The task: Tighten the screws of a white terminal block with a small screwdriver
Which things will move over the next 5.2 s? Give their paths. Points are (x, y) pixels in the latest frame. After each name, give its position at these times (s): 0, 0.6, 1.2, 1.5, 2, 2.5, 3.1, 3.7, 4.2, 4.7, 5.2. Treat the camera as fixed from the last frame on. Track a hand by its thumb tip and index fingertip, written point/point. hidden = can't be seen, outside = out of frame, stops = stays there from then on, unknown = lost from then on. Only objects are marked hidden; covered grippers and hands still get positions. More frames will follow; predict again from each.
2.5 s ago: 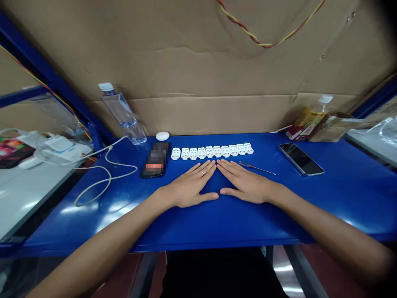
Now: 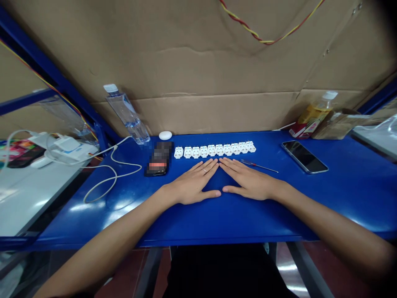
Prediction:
white terminal block: (179, 152) (179, 152) (179, 152) (179, 152) (179, 152) (179, 152) (178, 153) (215, 171) (219, 169) stops
small screwdriver: (259, 166) (259, 166) (259, 166) (259, 166) (259, 166) (259, 166) (251, 155) (239, 137) (229, 151) (226, 154) (226, 155)
right hand: (223, 193)/(217, 164) (223, 193)/(217, 164) (223, 194)/(218, 164) (223, 193)/(217, 164) (224, 192)/(217, 164) (226, 190)/(218, 164) (249, 163)/(244, 161) (232, 140)/(234, 135) (227, 152)/(231, 147) (225, 154)/(224, 145) (227, 157)/(220, 146)

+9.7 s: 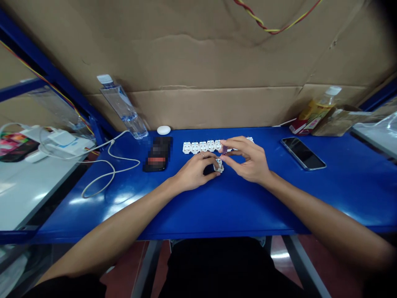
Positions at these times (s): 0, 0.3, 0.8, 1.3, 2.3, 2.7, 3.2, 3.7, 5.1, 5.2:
small screwdriver: (223, 151) (220, 151) (223, 152) (224, 151) (223, 151) (228, 150) (229, 147) (223, 167) (221, 156) (220, 156)
left hand: (220, 173)/(220, 170) (220, 173)/(222, 169) (220, 173)/(222, 169) (220, 172)/(222, 169) (198, 157)/(187, 153) (222, 176)/(220, 160) (220, 173)/(220, 169) (215, 172)/(215, 171) stops
right hand: (223, 158)/(220, 143) (225, 157)/(220, 140) (225, 158)/(223, 144) (226, 157)/(225, 141) (226, 161)/(221, 144) (225, 158)/(224, 140) (231, 153)/(230, 131) (217, 171)/(217, 170) (220, 157)/(224, 148) (219, 158)/(223, 150)

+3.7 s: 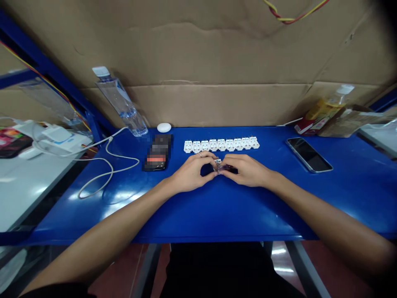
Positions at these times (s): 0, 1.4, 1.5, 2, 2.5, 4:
small screwdriver: (226, 167) (226, 157) (225, 156) (225, 156) (225, 156) (222, 157)
right hand: (220, 171)/(220, 170) (224, 158)/(229, 149) (223, 159)/(227, 150) (222, 161)/(228, 149) (222, 162)/(226, 148) (222, 162)/(219, 144)

